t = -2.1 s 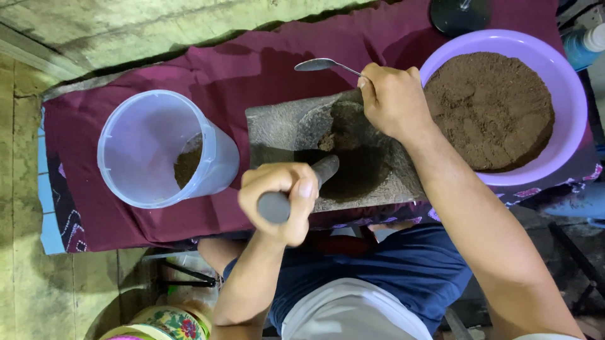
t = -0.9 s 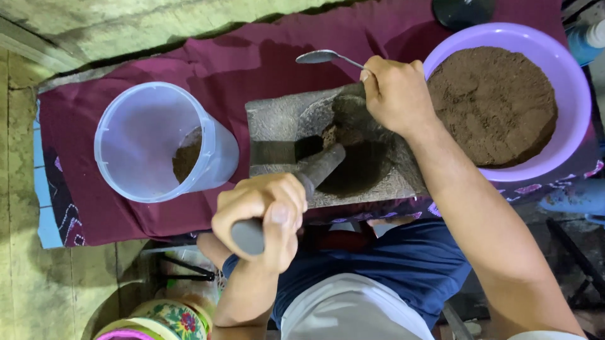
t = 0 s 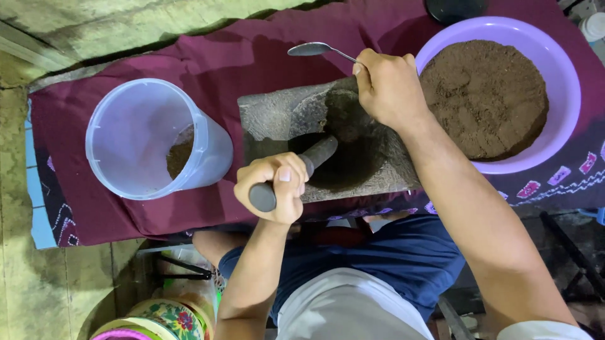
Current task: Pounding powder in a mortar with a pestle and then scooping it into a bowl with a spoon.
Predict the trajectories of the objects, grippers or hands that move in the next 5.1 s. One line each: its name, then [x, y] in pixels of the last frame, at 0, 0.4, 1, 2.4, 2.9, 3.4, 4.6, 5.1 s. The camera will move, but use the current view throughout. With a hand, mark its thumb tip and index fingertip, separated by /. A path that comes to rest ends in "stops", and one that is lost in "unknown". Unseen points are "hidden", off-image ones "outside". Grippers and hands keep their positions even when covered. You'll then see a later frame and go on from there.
dark gray pestle: [302, 165] [303, 154] [326, 165] [291, 173] [299, 175] [298, 164] [303, 162] [313, 161]
left hand: [290, 165]/[286, 194] [295, 156]/[296, 185] [337, 174]/[312, 198] [276, 187]/[266, 212] [297, 171]/[280, 198] [291, 161]/[287, 192] [298, 151]/[296, 182] [308, 159]/[299, 188]

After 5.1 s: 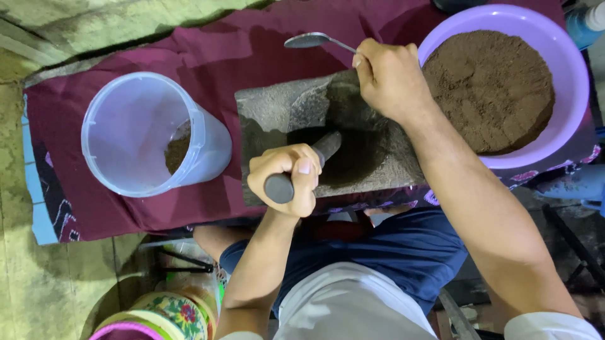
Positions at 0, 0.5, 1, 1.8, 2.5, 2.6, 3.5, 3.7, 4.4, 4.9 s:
dark gray pestle: [312, 158] [322, 161] [311, 172] [306, 174] [298, 182] [298, 180] [300, 169] [291, 170] [298, 155] [305, 169]
left hand: [307, 157]/[297, 186] [334, 162]/[306, 188] [315, 170]/[284, 201] [312, 168]/[289, 193] [297, 186]/[271, 216] [303, 192]/[273, 216] [296, 167]/[286, 194] [279, 181]/[258, 205] [294, 167]/[290, 196] [290, 192]/[282, 213]

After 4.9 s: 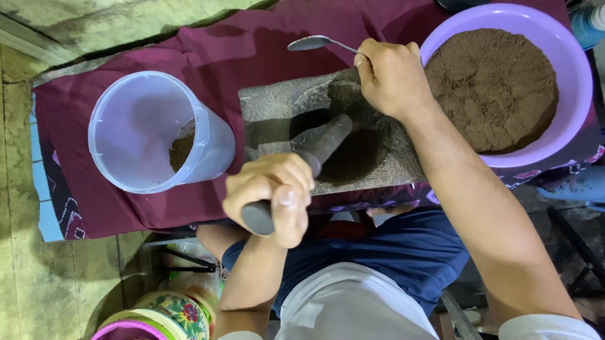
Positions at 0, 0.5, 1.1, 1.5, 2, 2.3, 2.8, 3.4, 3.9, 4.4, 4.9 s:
dark gray pestle: [308, 162] [297, 165] [290, 173] [297, 170] [298, 165] [301, 172] [295, 171] [294, 167] [295, 166] [295, 165] [311, 168]
left hand: [293, 184]/[285, 206] [280, 178]/[276, 200] [271, 186]/[259, 212] [294, 158]/[290, 194] [297, 147]/[290, 181] [277, 189]/[282, 211] [279, 189]/[267, 216] [283, 178]/[270, 203] [284, 170]/[281, 196] [283, 158]/[282, 189] [321, 163]/[291, 189]

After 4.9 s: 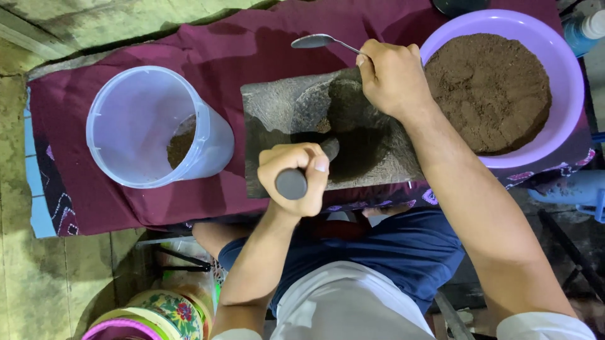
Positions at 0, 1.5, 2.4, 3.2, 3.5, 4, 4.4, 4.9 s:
dark gray pestle: [316, 161] [300, 163] [312, 157] [303, 160] [322, 150] [311, 142] [307, 156] [308, 158]
left hand: [326, 155]/[295, 182] [296, 161]/[272, 195] [310, 158]/[295, 186] [291, 169]/[275, 191] [328, 143]/[303, 171] [311, 153]/[289, 182] [295, 167]/[285, 193] [298, 151]/[291, 181]

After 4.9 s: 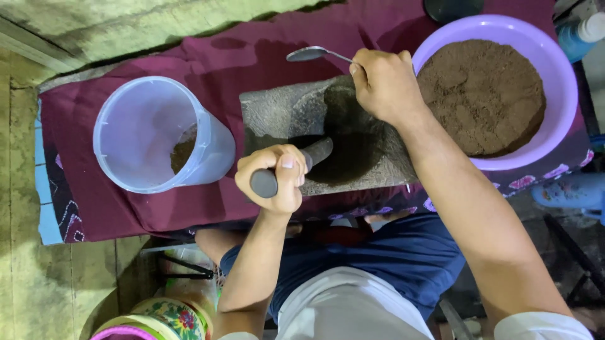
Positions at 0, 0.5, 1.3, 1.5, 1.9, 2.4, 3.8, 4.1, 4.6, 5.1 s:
dark gray pestle: [301, 161] [301, 158] [300, 162] [315, 149] [291, 160] [302, 158] [299, 147] [308, 161] [314, 161] [243, 177]
metal spoon: [338, 56] [338, 56] [337, 56] [336, 54] [337, 56] [337, 57] [337, 55] [337, 55] [339, 54] [348, 31]
left hand: [291, 154]/[285, 183] [296, 149]/[296, 182] [295, 167]/[275, 197] [315, 151]/[296, 178] [274, 171]/[268, 197] [299, 148]/[287, 182] [294, 152]/[275, 186] [310, 162]/[290, 189] [318, 162]/[296, 189] [155, 198]/[178, 215]
right hand: [357, 67]/[359, 79] [357, 67]/[359, 77] [356, 68]/[358, 78] [356, 67]/[359, 77] [356, 67]/[359, 79] [356, 68]/[360, 80] [357, 65]/[360, 78] [358, 68]/[359, 80] [358, 66]/[359, 77] [364, 58]/[348, 37]

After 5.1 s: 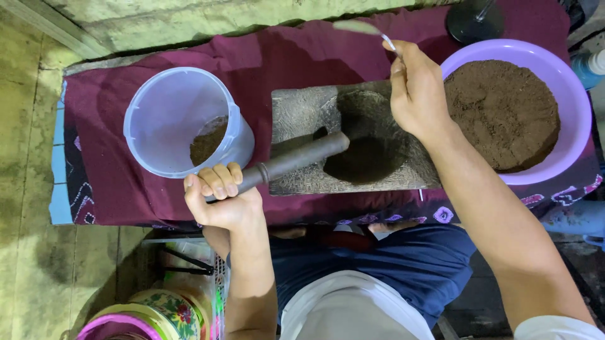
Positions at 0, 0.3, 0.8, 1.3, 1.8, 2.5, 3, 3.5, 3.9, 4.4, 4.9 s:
metal spoon: [388, 40] [380, 115] [389, 141] [397, 127] [396, 138] [395, 151] [394, 147] [394, 142] [401, 130] [396, 142] [394, 155]
left hand: [191, 179]/[211, 198] [189, 179]/[204, 196] [188, 182]/[205, 199] [188, 181]/[203, 198] [190, 181]/[204, 197] [190, 180]/[204, 196] [190, 179]/[202, 195] [175, 201]/[205, 186] [179, 194]/[207, 204] [192, 191]/[210, 208] [194, 190]/[212, 208]
right hand: [400, 66]/[387, 45] [388, 119]/[384, 117] [393, 155]/[377, 141] [405, 141]/[390, 126] [403, 152]/[389, 137] [403, 161]/[386, 147] [403, 157]/[386, 144] [403, 153]/[387, 139] [409, 145]/[395, 127] [406, 158]/[389, 139] [395, 172]/[386, 148]

